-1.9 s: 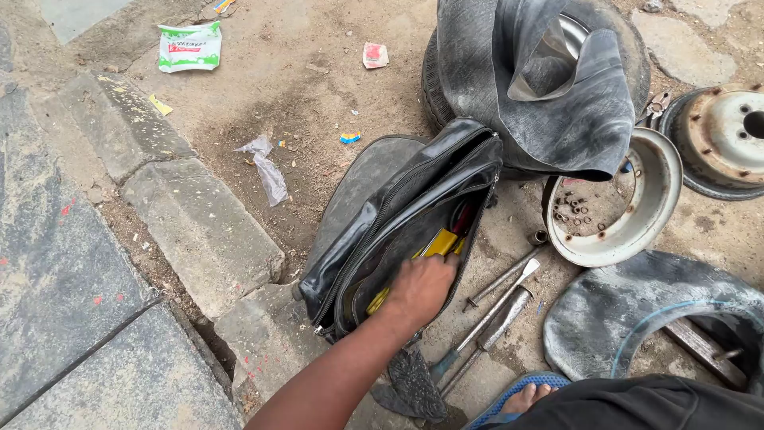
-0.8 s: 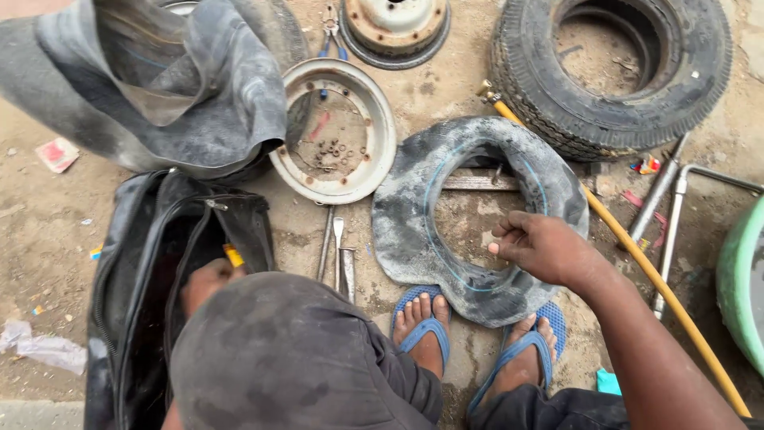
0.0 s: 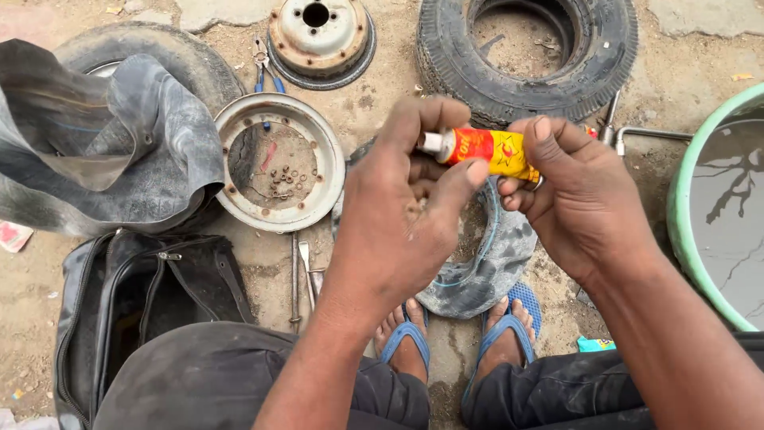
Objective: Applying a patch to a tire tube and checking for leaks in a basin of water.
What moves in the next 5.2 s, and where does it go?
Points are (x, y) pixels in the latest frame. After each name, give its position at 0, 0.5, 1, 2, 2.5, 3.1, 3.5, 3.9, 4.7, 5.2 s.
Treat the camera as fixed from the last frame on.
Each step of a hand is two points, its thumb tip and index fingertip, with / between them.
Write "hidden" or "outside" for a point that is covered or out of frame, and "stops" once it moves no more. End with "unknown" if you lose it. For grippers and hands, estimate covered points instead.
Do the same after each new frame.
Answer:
red and yellow glue tube: (483, 150) (504, 191) (503, 195) (614, 160) (693, 165) (687, 191) (648, 217) (559, 243) (502, 286) (647, 290)
grey inner tube with blue line: (448, 227) (448, 227) (448, 227) (436, 216) (470, 217) (458, 245) (463, 256) (474, 299) (453, 324) (558, 296)
left hand: (481, 165)/(453, 122) (485, 190)/(479, 179) (500, 196)/(477, 188) (474, 302)/(453, 288) (484, 219)/(464, 226) (515, 308)/(493, 296) (443, 341)/(443, 319) (488, 339)/(475, 326) (421, 334)/(417, 323) (630, 368)/(533, 271)
right hand: (533, 130)/(504, 138) (542, 179)/(515, 172) (533, 187)/(508, 181) (651, 158)/(621, 151) (742, 165)/(715, 155) (746, 191)/(714, 179) (700, 214)/(666, 202) (600, 225)/(565, 210) (521, 264)/(496, 248) (694, 268)/(650, 238)

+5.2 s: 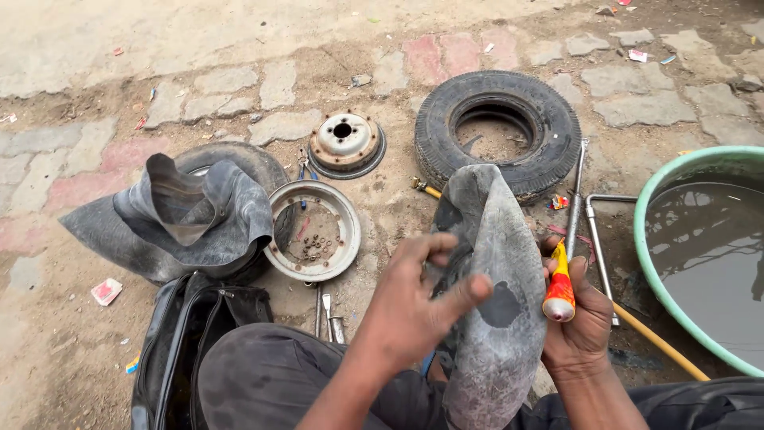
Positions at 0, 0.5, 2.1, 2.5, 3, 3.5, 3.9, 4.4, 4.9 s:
red and yellow glue tube: (559, 284) (555, 287) (747, 413) (664, 340) (753, 362) outside outside outside outside
grey inner tube with blue line: (487, 287) (475, 283) (523, 343) (517, 341) (515, 341) (516, 346) (514, 345) (516, 350) (517, 351)
left hand: (490, 289)/(450, 255) (450, 310)/(433, 285) outside/(541, 371) (492, 415)/(535, 368) (494, 418)/(531, 363) (491, 414)/(533, 360) (486, 417)/(526, 361) (490, 423)/(523, 367) (490, 429)/(527, 364)
right hand: (583, 262)/(552, 246) (590, 263)/(559, 249) outside (696, 335)/(708, 303) outside outside outside/(588, 378) outside/(574, 391) (637, 424)/(563, 363)

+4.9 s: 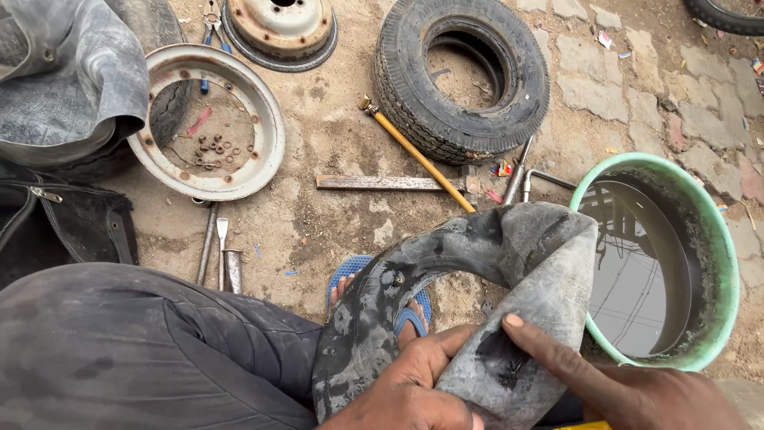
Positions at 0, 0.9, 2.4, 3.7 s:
red and yellow glue tube: (585, 425) (552, 417) (569, 247) (444, 243)
grey inner tube with blue line: (463, 313) (459, 311) (284, 69) (222, 80)
left hand: (468, 418)/(506, 342) (461, 420)/(486, 365) (196, 73)/outside unknown
right hand: (572, 400)/(528, 340) (539, 394)/(529, 341) outside (471, 219)/(437, 231)

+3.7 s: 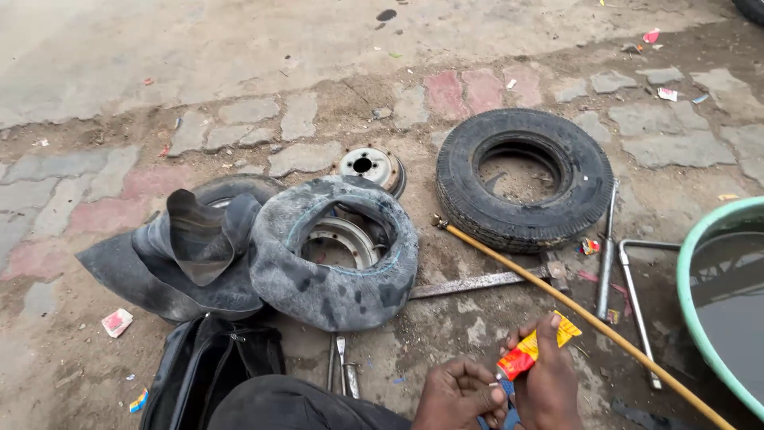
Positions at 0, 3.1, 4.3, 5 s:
red and yellow glue tube: (536, 346) hidden (435, 402) (435, 402)
yellow patch packet: hidden (246, 413) (472, 339) (448, 332)
right hand: (556, 319)/(526, 335) (505, 352)/(506, 341) (493, 351)/(493, 346) (531, 346)/(536, 316)

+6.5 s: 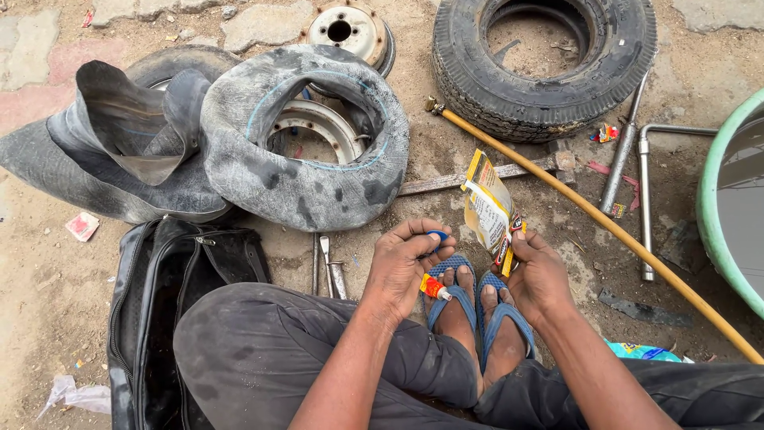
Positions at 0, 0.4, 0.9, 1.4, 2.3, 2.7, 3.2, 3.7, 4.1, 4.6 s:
yellow patch packet: (491, 211) (471, 224) (469, 231) (465, 235) (456, 247) (460, 249) (459, 249) (462, 241) stops
round blue patch: (437, 235) (427, 232) (412, 236) (419, 242) (427, 249) (436, 254) (433, 251) (442, 255) (441, 252) (434, 263)
round blue patch: (421, 256) (419, 262) (421, 261) (418, 260) (426, 267) (432, 270) (431, 270) (440, 273) hidden hidden
left hand: (437, 235)/(440, 228) (419, 224)/(422, 228) (400, 224)/(416, 231) (405, 226)/(417, 233) (416, 232)/(430, 239) (425, 235)/(439, 242) (425, 234)/(435, 244) (434, 238)/(443, 246) (433, 237)/(442, 243) (433, 243)/(431, 249)
right hand: (519, 232)/(506, 230) (504, 241)/(493, 239) (501, 244)/(491, 246) (497, 250)/(488, 252) (491, 253)/(477, 255) (496, 249)/(482, 248) (496, 245)/(474, 249) (492, 250)/(486, 237) (499, 248)/(488, 237) (507, 251)/(501, 242)

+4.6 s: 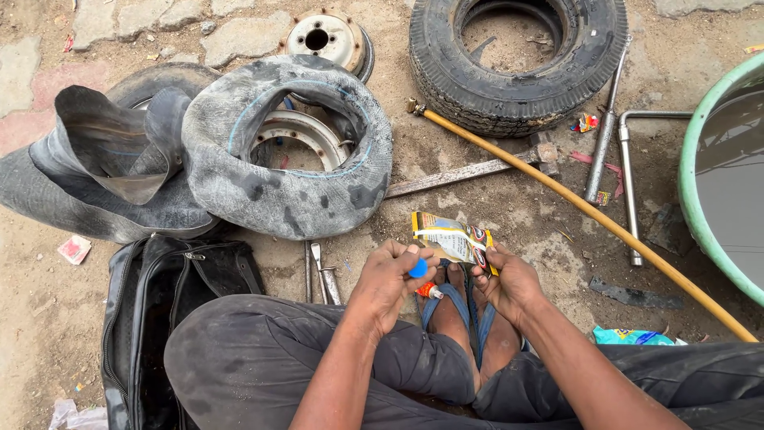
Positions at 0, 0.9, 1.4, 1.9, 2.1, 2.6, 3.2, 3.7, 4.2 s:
yellow patch packet: (454, 241) (99, 396) outside outside outside hidden hidden hidden hidden
round blue patch: (418, 268) hidden hidden (356, 279) (417, 269) (421, 276) stops
left hand: (415, 247)/(414, 254) outside (174, 378)/(156, 388) (364, 275)/(350, 260) (412, 260)/(403, 254) (416, 273)/(408, 261) (418, 275)/(421, 264) stops
right hand: (492, 250)/(486, 240) (463, 235)/(451, 245) (456, 224)/(449, 234) (417, 258)/(411, 246) (425, 277)/(423, 252) (434, 274)/(432, 256) (433, 277)/(436, 256) stops

